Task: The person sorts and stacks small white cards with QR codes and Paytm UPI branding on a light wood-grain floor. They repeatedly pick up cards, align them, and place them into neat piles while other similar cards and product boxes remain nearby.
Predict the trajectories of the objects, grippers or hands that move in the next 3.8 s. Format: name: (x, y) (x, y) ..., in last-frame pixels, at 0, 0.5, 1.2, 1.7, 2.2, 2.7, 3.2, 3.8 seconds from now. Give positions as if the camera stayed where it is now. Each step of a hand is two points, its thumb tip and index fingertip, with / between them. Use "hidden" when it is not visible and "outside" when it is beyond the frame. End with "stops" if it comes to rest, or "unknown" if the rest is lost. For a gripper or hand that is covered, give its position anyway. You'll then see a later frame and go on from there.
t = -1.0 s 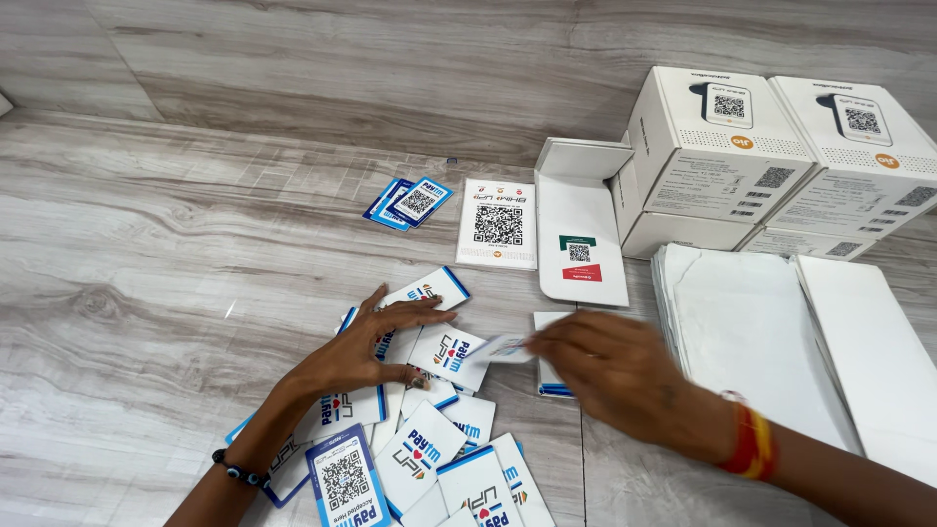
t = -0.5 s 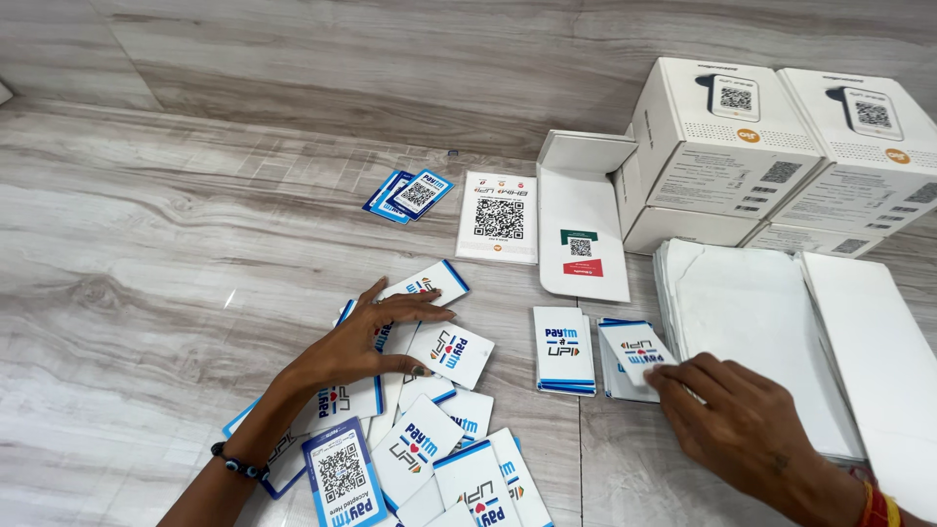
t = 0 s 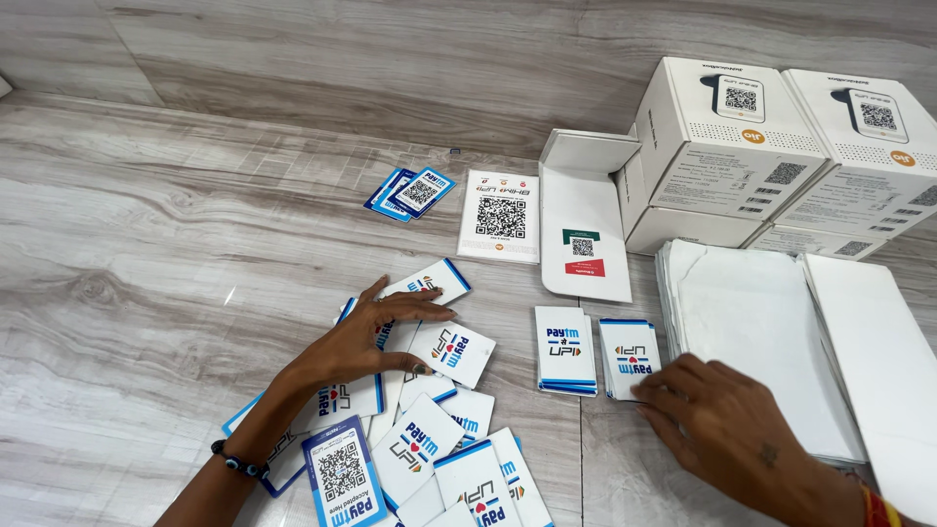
white Paytm UPI card: (452, 351) (452, 348) (496, 354) (552, 357) (557, 351) (569, 353) stops
left hand: (429, 378)/(447, 324) (429, 375)/(447, 324) (476, 388)/(488, 329) (519, 421)/(516, 338) (525, 412)/(522, 344) (548, 369)/(524, 298) (562, 385)/(529, 314) (447, 221)/(401, 189)
right hand: (652, 419)/(640, 394) (637, 412)/(621, 317) (584, 408)/(555, 341) (598, 381)/(593, 367) (574, 411)/(569, 384) (586, 410)/(567, 308) (572, 402)/(566, 308) (563, 422)/(553, 338)

